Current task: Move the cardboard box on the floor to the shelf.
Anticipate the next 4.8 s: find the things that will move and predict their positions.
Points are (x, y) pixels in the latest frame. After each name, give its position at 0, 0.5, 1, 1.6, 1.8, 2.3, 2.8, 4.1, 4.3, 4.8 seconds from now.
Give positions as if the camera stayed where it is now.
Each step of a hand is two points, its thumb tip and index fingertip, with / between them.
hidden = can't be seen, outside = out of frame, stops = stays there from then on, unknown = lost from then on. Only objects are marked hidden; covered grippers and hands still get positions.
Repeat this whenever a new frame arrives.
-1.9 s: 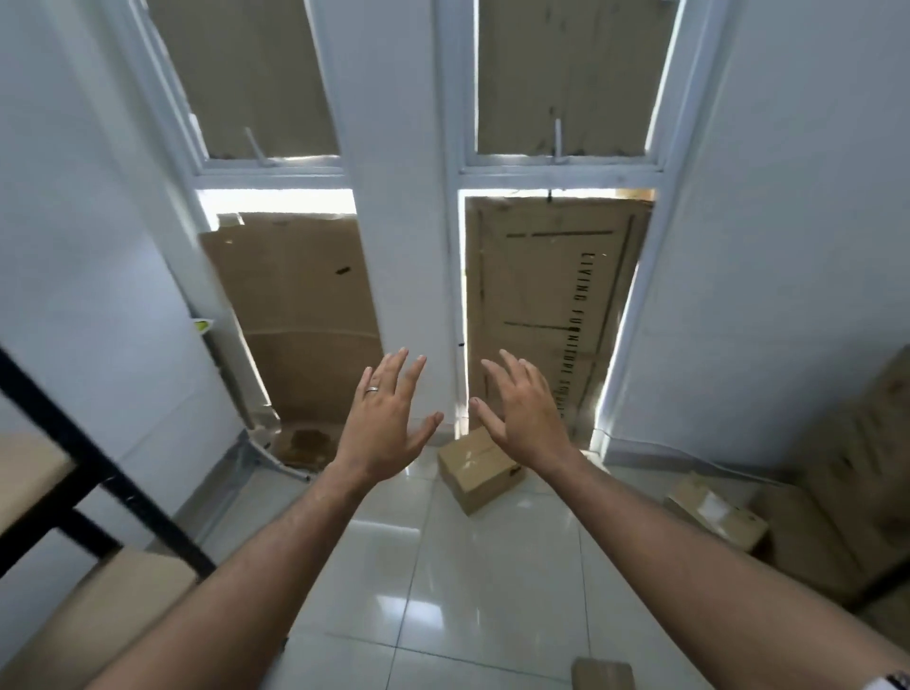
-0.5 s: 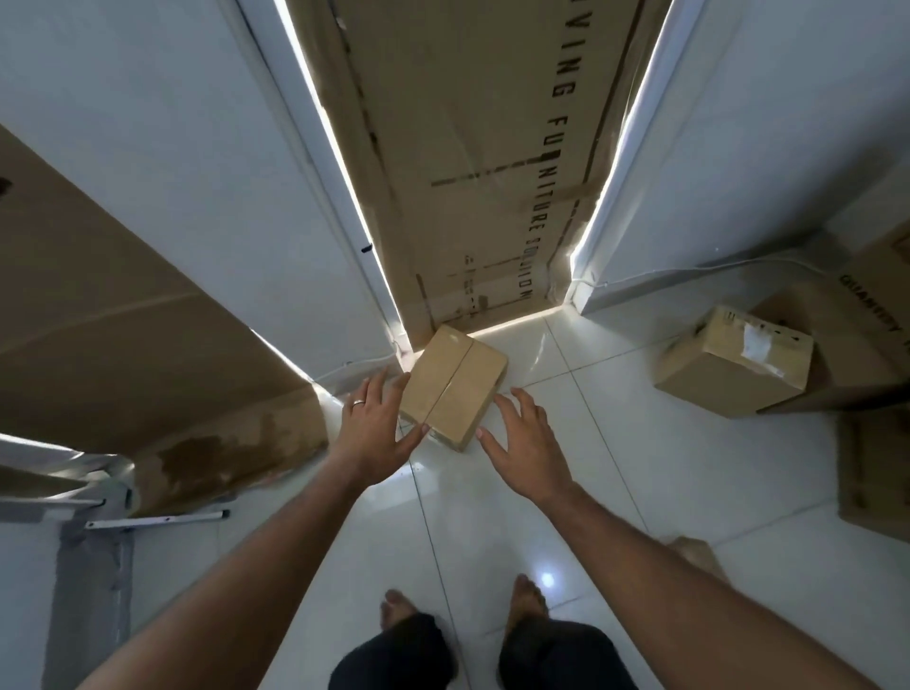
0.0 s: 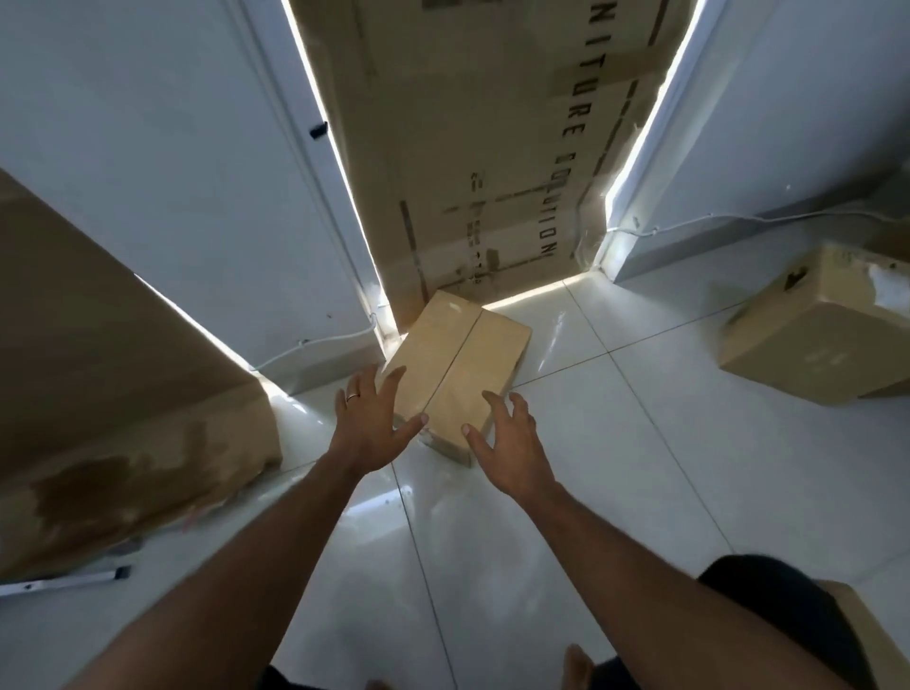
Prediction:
taped cardboard box with center seam: (455, 373) (451, 374) (467, 380) (533, 248) (575, 207) hidden hidden hidden hidden hidden
left hand: (428, 414)/(401, 370) (437, 430)/(400, 382) (460, 426)/(411, 374) (606, 388)/(395, 273) outside/(390, 279) unknown
right hand: (466, 425)/(486, 395) (457, 427)/(474, 406) (493, 426)/(504, 406) (737, 323)/(705, 266) outside/(883, 181) unknown

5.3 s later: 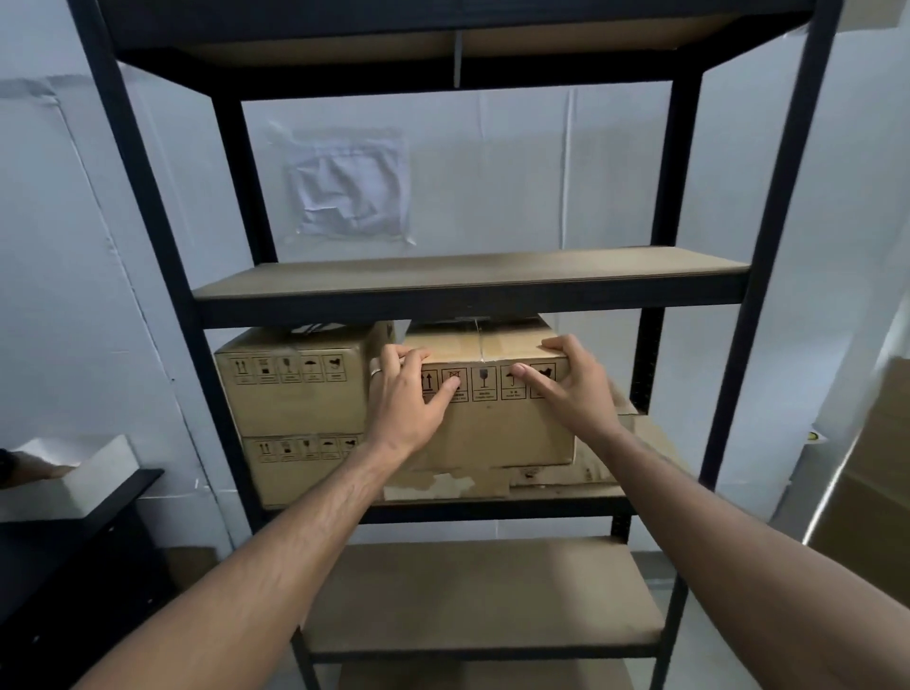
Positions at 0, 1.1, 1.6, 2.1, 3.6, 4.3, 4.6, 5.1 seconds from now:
taped cardboard box with center seam: (481, 396) (423, 370) (448, 383) stops
left hand: (456, 376)/(423, 349) (414, 392)/(391, 340) (713, 478)/(706, 399) outside unknown
right hand: (515, 366)/(539, 346) (465, 357)/(498, 329) (752, 457)/(796, 419) outside unknown

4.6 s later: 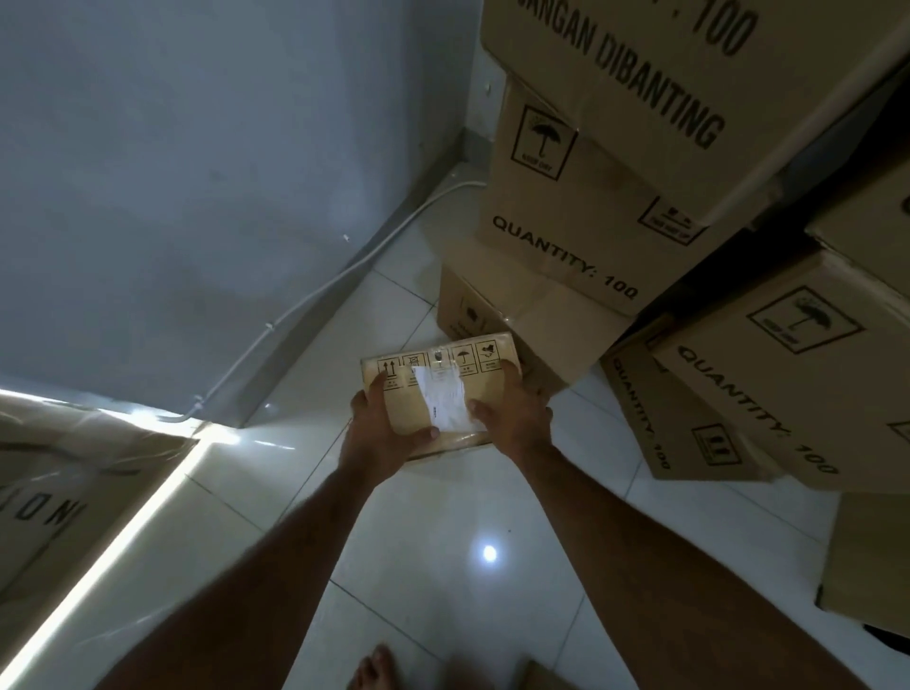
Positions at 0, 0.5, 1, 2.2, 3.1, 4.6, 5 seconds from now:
cardboard box with torn white label: (441, 394) (434, 381) (382, 391) hidden hidden hidden hidden
left hand: (443, 436)/(382, 375) (439, 441)/(358, 360) (391, 562)/(144, 258) unknown
right hand: (469, 402)/(504, 364) (467, 398)/(516, 342) (482, 455)/(642, 207) unknown

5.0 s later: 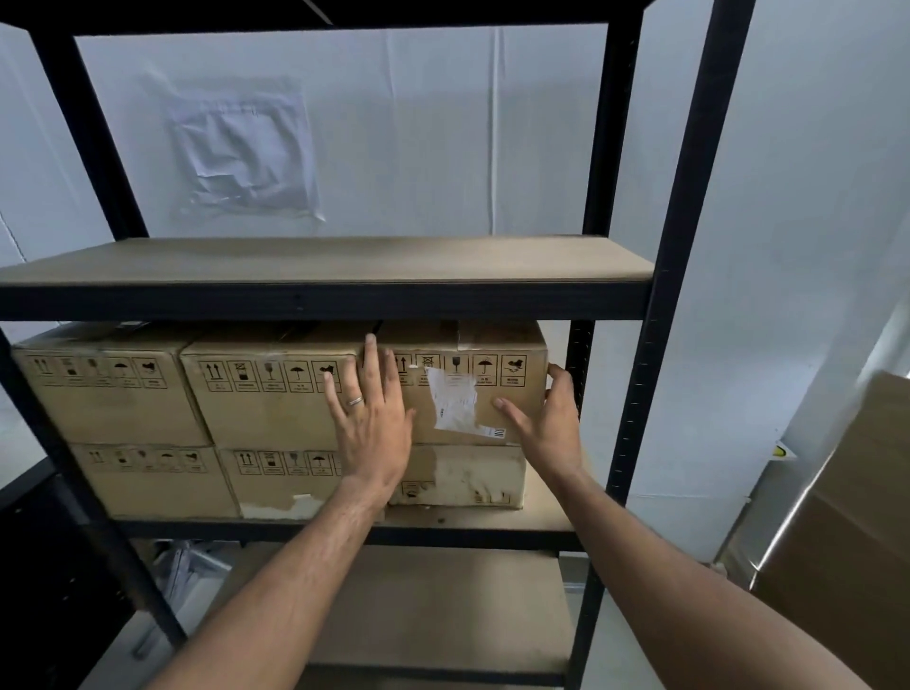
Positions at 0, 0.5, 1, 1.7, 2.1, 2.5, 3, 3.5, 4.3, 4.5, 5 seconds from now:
cardboard box with torn white label: (462, 387) (457, 382) (456, 383) (455, 384) (457, 391) (458, 392) (463, 391) (458, 389) (438, 392) (438, 392) hidden
pale stained cardboard box: (458, 477) (458, 477) (456, 470) (458, 469) (459, 488) (456, 493) (423, 507) (423, 507) (423, 507) (423, 507) hidden
left hand: (418, 410)/(381, 348) (452, 428)/(447, 355) (456, 427)/(448, 340) (459, 426)/(448, 343) (463, 436)/(447, 352) (463, 438)/(444, 352) (444, 417)/(418, 346) (435, 415)/(411, 346) (588, 522)/(590, 442) (739, 635)/(750, 536) unknown
right hand: (495, 399)/(538, 365) (494, 414)/(539, 394) (482, 475)/(528, 423) (509, 463)/(506, 442) (514, 480)/(510, 460) (504, 486)/(533, 446) (488, 401)/(537, 351) (485, 400)/(529, 360) (619, 496)/(680, 460) (792, 614)/(880, 594) unknown

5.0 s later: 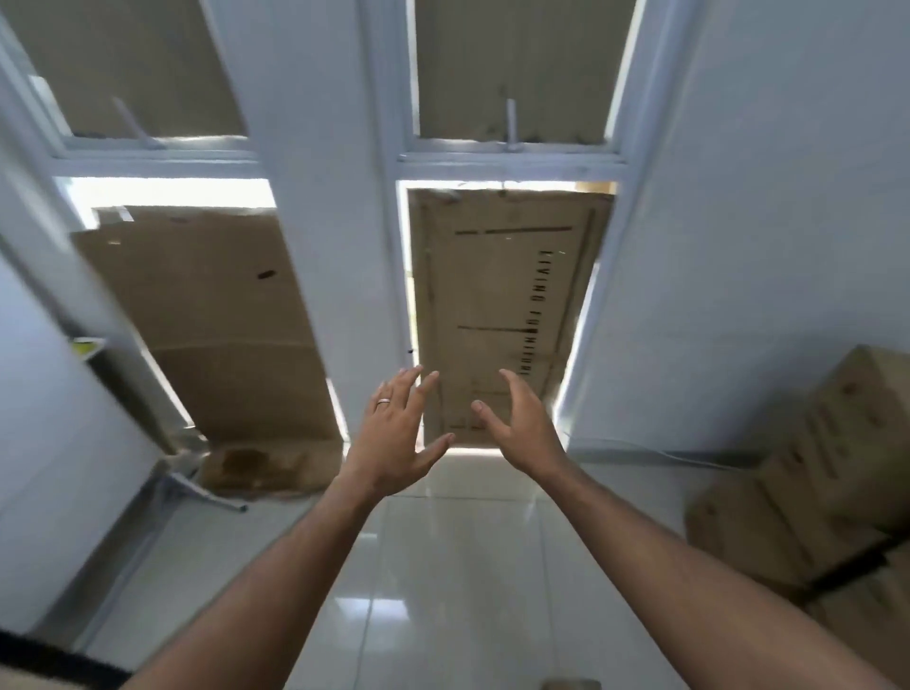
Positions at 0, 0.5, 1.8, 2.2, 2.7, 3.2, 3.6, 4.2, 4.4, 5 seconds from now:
small HUB-USB cardboard box: (570, 684) (570, 684) outside outside (636, 656) (589, 501) (470, 437) outside outside outside
left hand: (454, 431)/(433, 372) (630, 555)/(613, 501) outside outside/(597, 678) (613, 641)/(600, 585) (571, 493)/(537, 446) (458, 445)/(395, 405) unknown
right hand: (475, 402)/(502, 371) (653, 542)/(676, 530) outside outside outside (608, 550)/(645, 517) (537, 503)/(546, 427) outside/(19, 411) unknown

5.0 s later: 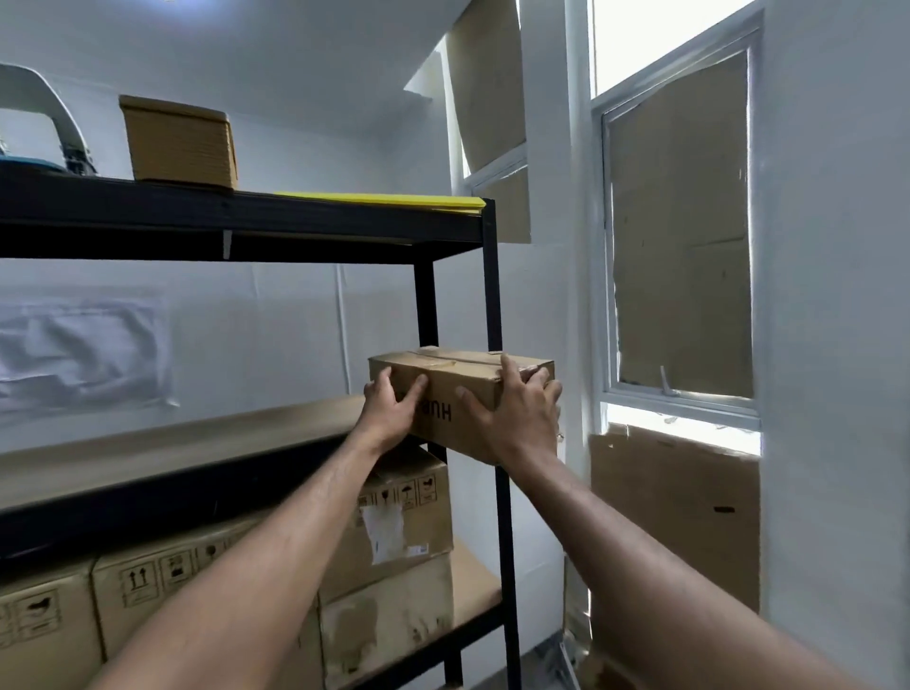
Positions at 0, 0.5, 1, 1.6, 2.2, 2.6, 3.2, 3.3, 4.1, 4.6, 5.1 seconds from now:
small HUB-USB cardboard box: (458, 398) (423, 383) (414, 380) (412, 375) (412, 375) hidden hidden hidden hidden hidden hidden
left hand: (425, 375)/(396, 367) (425, 366)/(396, 360) (411, 384)/(390, 373) (419, 400)/(385, 371) (756, 575)/(699, 494) outside unknown
right hand: (461, 387)/(507, 356) (415, 403)/(451, 366) (418, 419)/(424, 382) (438, 423)/(449, 384) (813, 598)/(841, 551) outside unknown

